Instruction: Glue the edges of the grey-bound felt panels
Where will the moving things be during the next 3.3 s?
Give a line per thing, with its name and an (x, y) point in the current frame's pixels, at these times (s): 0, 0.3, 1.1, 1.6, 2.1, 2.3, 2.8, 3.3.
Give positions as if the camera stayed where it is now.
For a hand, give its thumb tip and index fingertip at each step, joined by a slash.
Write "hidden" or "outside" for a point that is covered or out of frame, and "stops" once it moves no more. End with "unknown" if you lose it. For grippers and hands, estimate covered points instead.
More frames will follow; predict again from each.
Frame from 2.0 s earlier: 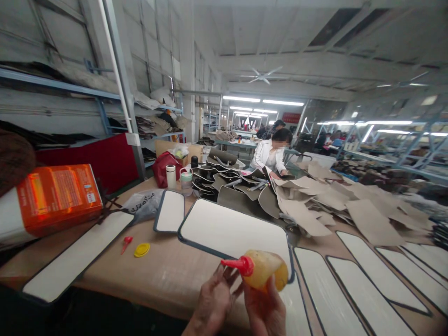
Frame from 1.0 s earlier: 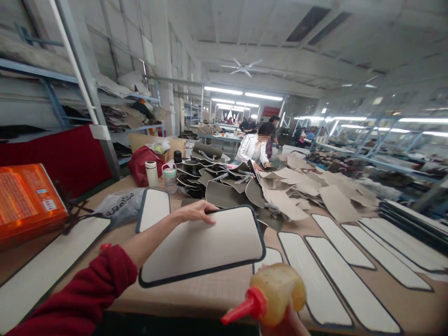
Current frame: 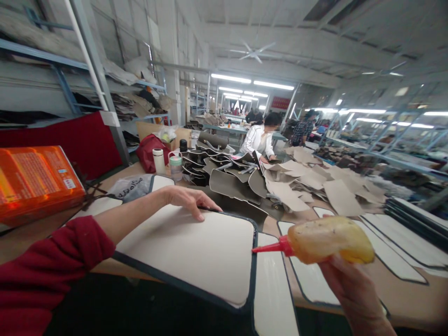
glue bottle with red nozzle: (326, 241) (330, 242) (328, 255) (334, 263) stops
wide grey-bound felt panel: (188, 246) (186, 248) (180, 248) (179, 247) (179, 242) (178, 241) (179, 233) (188, 237)
left hand: (203, 224)/(224, 215) (202, 224)/(223, 216) (198, 222)/(220, 216) (197, 223)/(219, 217) (196, 221)/(217, 215) (196, 218)/(217, 213) (197, 215)/(216, 206) (200, 216)/(216, 204)
right hand: (328, 247)/(327, 220) (331, 248)/(334, 220) (326, 264)/(320, 229) (339, 277)/(323, 243) (330, 279)/(327, 239) (329, 275)/(336, 239) (326, 274)/(336, 243) (322, 278)/(358, 254)

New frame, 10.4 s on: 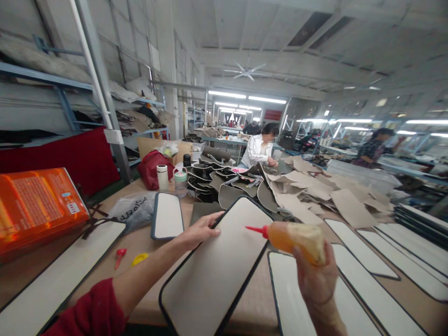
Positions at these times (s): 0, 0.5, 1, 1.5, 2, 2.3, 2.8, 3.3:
glue bottle with red nozzle: (293, 239) (294, 250) (362, 283) (370, 252) (333, 247) (334, 250) (327, 248) (331, 259)
wide grey-bound felt panel: (218, 264) (213, 261) (209, 262) (191, 279) (183, 292) (182, 292) (181, 288) (180, 283)
left hand: (224, 235)/(231, 215) (219, 234)/(222, 212) (212, 236)/(218, 216) (205, 248)/(223, 228) (203, 258)/(227, 242) (202, 256)/(225, 241) (200, 253)/(222, 239) (196, 247)/(217, 232)
right hand: (288, 250)/(305, 237) (287, 260)/(304, 247) (367, 287)/(354, 260) (371, 260)/(371, 227) (339, 260)/(329, 216) (340, 262)/(328, 218) (334, 255)/(322, 215) (340, 269)/(323, 225)

